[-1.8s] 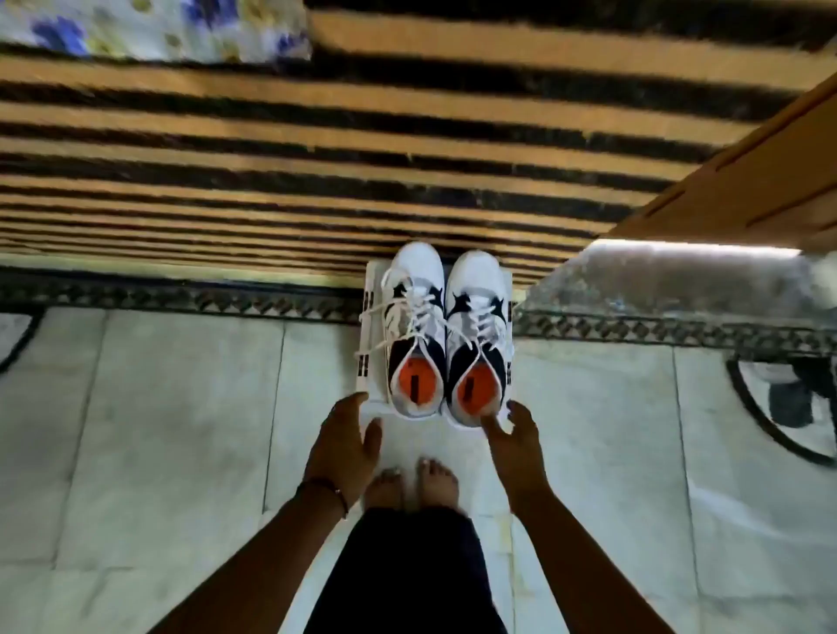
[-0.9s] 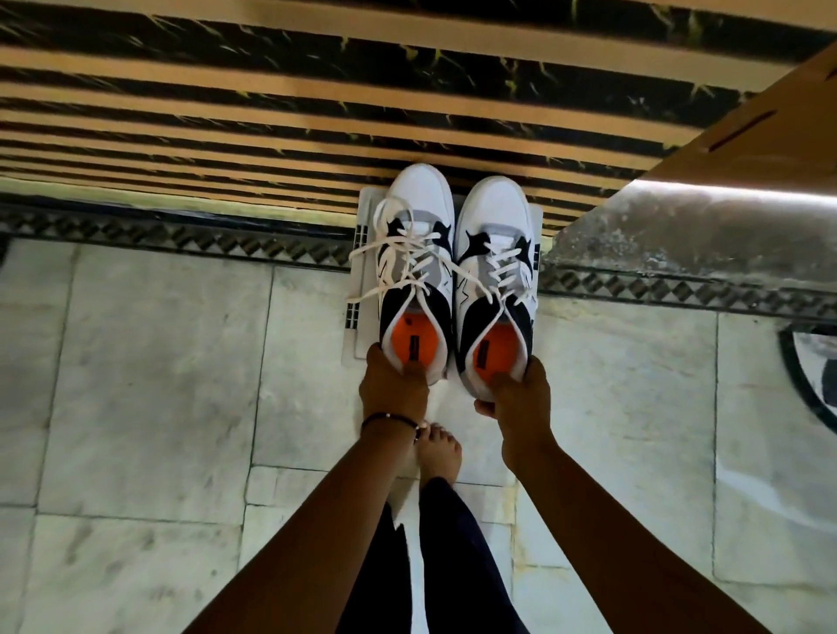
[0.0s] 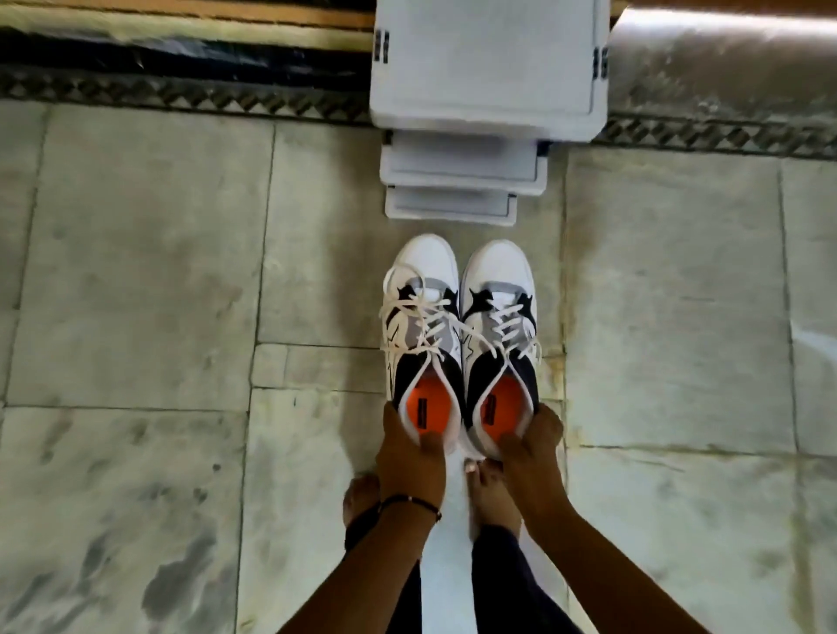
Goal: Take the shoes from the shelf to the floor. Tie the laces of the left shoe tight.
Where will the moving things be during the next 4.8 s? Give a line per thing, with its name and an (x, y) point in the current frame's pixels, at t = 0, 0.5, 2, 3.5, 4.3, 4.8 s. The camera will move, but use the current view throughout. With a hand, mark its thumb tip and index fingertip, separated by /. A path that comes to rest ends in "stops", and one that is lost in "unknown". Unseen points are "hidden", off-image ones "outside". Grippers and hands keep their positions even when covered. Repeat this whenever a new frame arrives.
white and black sneaker: (424, 340) (435, 316) (431, 327) (432, 336) stops
white and black sneaker: (500, 348) (483, 322) (482, 335) stops
left hand: (441, 419)/(406, 400) (429, 360)/(409, 342) (436, 307)/(426, 312) (436, 272)/(438, 284) (435, 284)/(438, 300) (430, 267)/(434, 267)
right hand: (492, 431)/(511, 416) (474, 362)/(496, 331) (495, 229)/(505, 214) (443, 270)/(443, 292) (440, 296)/(434, 294) (440, 282)/(432, 286)

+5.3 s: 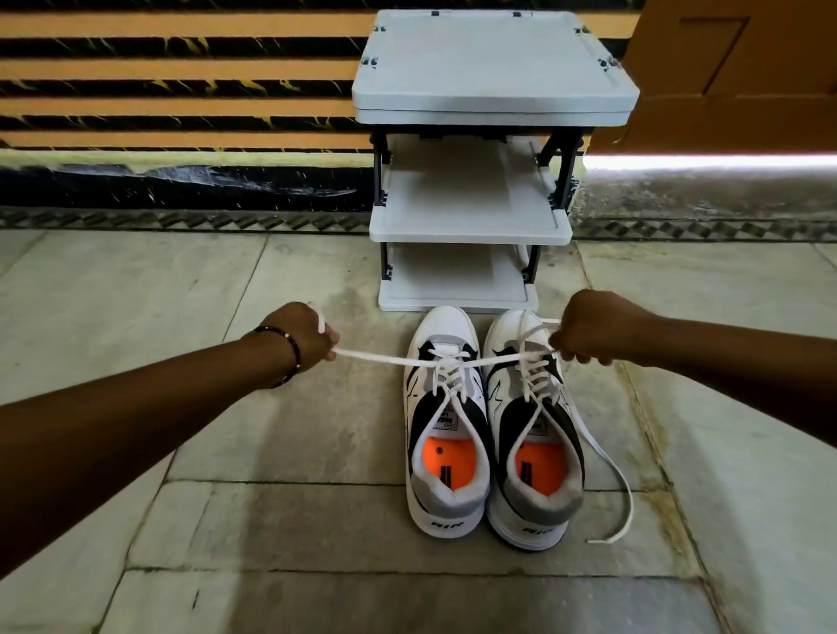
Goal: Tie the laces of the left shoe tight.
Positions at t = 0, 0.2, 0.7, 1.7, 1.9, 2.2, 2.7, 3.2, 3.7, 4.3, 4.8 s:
left hand: (338, 334)/(336, 348) (379, 345)/(345, 318) (435, 373)/(444, 377) (451, 382)/(451, 368) (432, 363)/(438, 365) (365, 385)/(385, 399) (372, 369)/(382, 386) (420, 353)/(433, 362) (439, 365)/(457, 349) (457, 365)/(455, 364) (441, 346)/(444, 358)
right hand: (555, 342)/(572, 355) (505, 349)/(512, 324) (464, 363)/(461, 372) (462, 372)/(460, 374) (468, 361)/(461, 370) (482, 387)/(485, 396) (500, 397)/(486, 401) (460, 346)/(459, 361) (455, 358)/(436, 344) (458, 374)/(448, 365) (461, 368)/(458, 365)

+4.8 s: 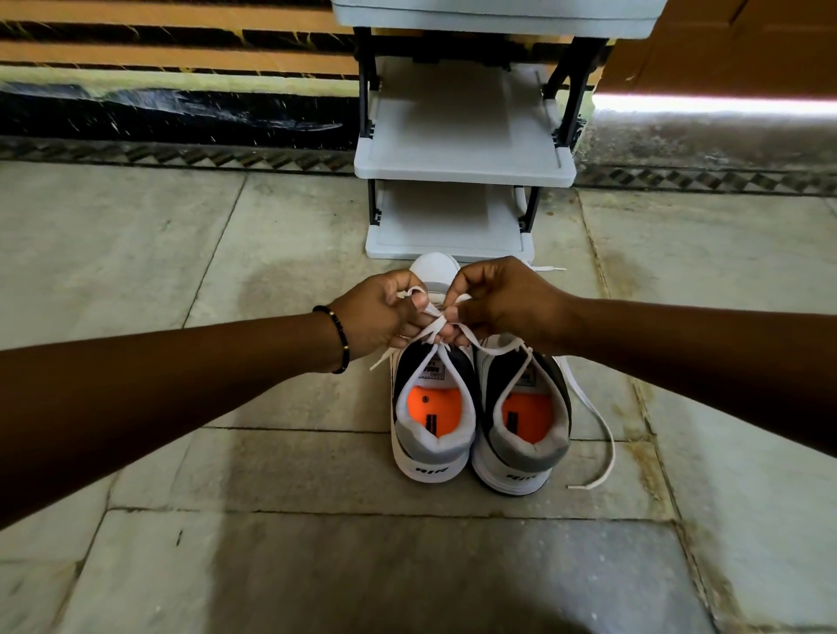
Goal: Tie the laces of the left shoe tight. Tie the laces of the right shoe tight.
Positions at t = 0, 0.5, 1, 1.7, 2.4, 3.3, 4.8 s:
left hand: (427, 291)/(430, 304) (428, 319)/(437, 306) (431, 331)/(433, 302) (426, 304)/(438, 305) (416, 315)/(424, 310) (393, 302)/(405, 295) (530, 323)/(511, 332)
right hand: (448, 315)/(445, 311) (448, 312)/(436, 315) (436, 329)/(433, 318) (427, 333)/(462, 336) (432, 324)/(464, 340) (461, 372)/(497, 386) (539, 352)/(534, 344)

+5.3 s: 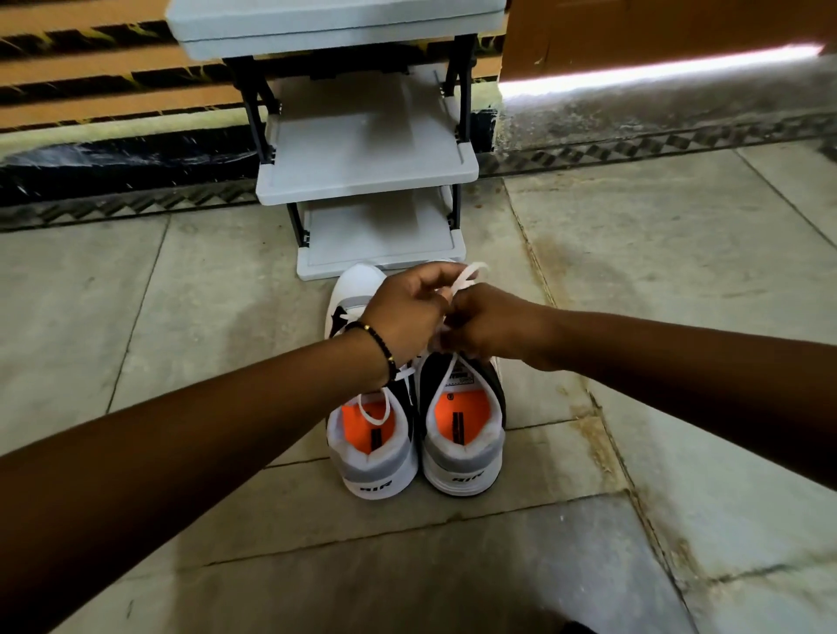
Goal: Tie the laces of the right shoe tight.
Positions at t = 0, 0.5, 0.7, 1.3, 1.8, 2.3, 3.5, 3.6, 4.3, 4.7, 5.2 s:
left hand: (447, 283)/(473, 266) (453, 319)/(473, 319) (455, 316)/(463, 322) (428, 312)/(466, 275) (336, 281)/(346, 272) (305, 299)/(297, 281) (385, 336)/(400, 346) (383, 339)/(397, 350) (383, 333)/(390, 339) (423, 288)/(438, 310) (448, 320)/(464, 313)
right hand: (437, 342)/(432, 346) (450, 281)/(455, 304) (458, 316)/(453, 313) (449, 296)/(464, 290) (535, 278)/(548, 303) (516, 308)/(551, 322) (499, 348)/(486, 352) (498, 352)/(483, 355) (494, 350)/(484, 357) (471, 297)/(461, 309) (461, 320)/(437, 294)

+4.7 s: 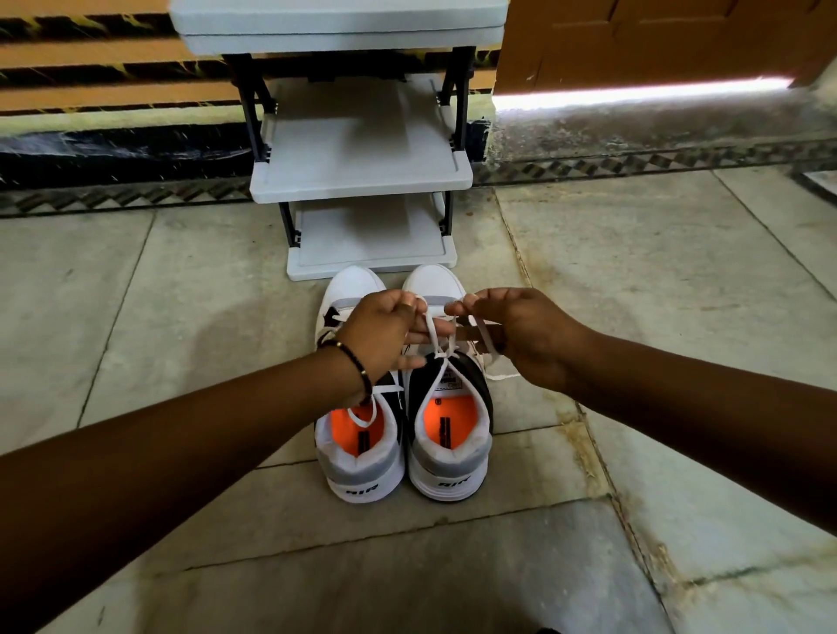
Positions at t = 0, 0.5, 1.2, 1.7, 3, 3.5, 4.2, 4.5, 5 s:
left hand: (416, 291)/(431, 313) (440, 322)/(457, 315) (444, 317)/(442, 324) (441, 324)/(444, 316) (426, 329)/(450, 312) (426, 316)/(436, 318) (362, 322)/(386, 314) (332, 337)/(350, 308) (295, 391)/(310, 368)
right hand: (464, 301)/(454, 312) (452, 323)/(430, 297) (452, 325)/(446, 324) (460, 325)/(450, 326) (436, 329)/(466, 338) (466, 329)/(482, 332) (486, 370)/(522, 378) (478, 373)/(517, 383) (458, 384)/(496, 402)

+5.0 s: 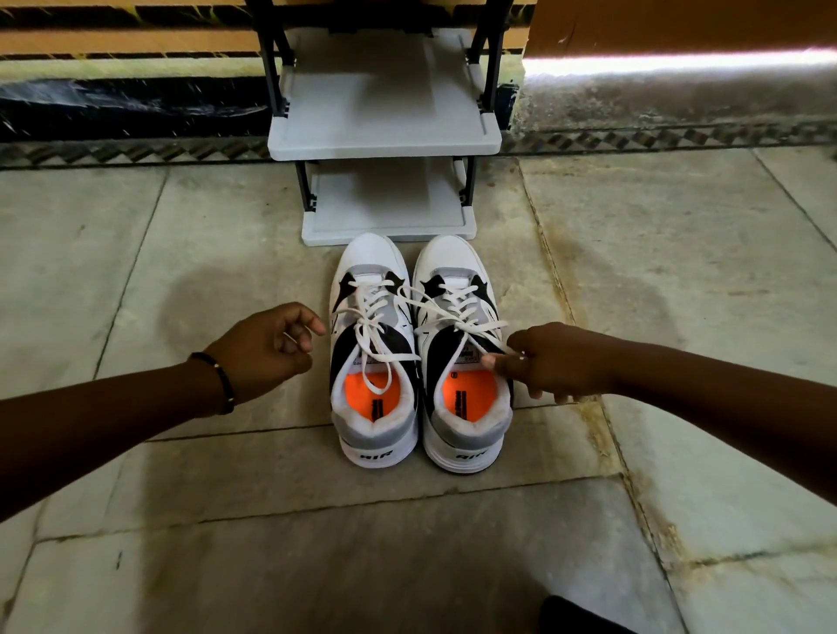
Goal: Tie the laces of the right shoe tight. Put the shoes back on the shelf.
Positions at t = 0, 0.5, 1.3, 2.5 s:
white and black sneaker: (374, 349) (375, 341) (337, 273) outside
white and black sneaker: (460, 353) (459, 338) (457, 286) outside
left hand: (311, 356)/(327, 334) (364, 381)/(363, 325) (339, 335)/(310, 276) outside
right hand: (477, 356)/(514, 376) (471, 345)/(482, 345) (491, 320)/(477, 270) outside

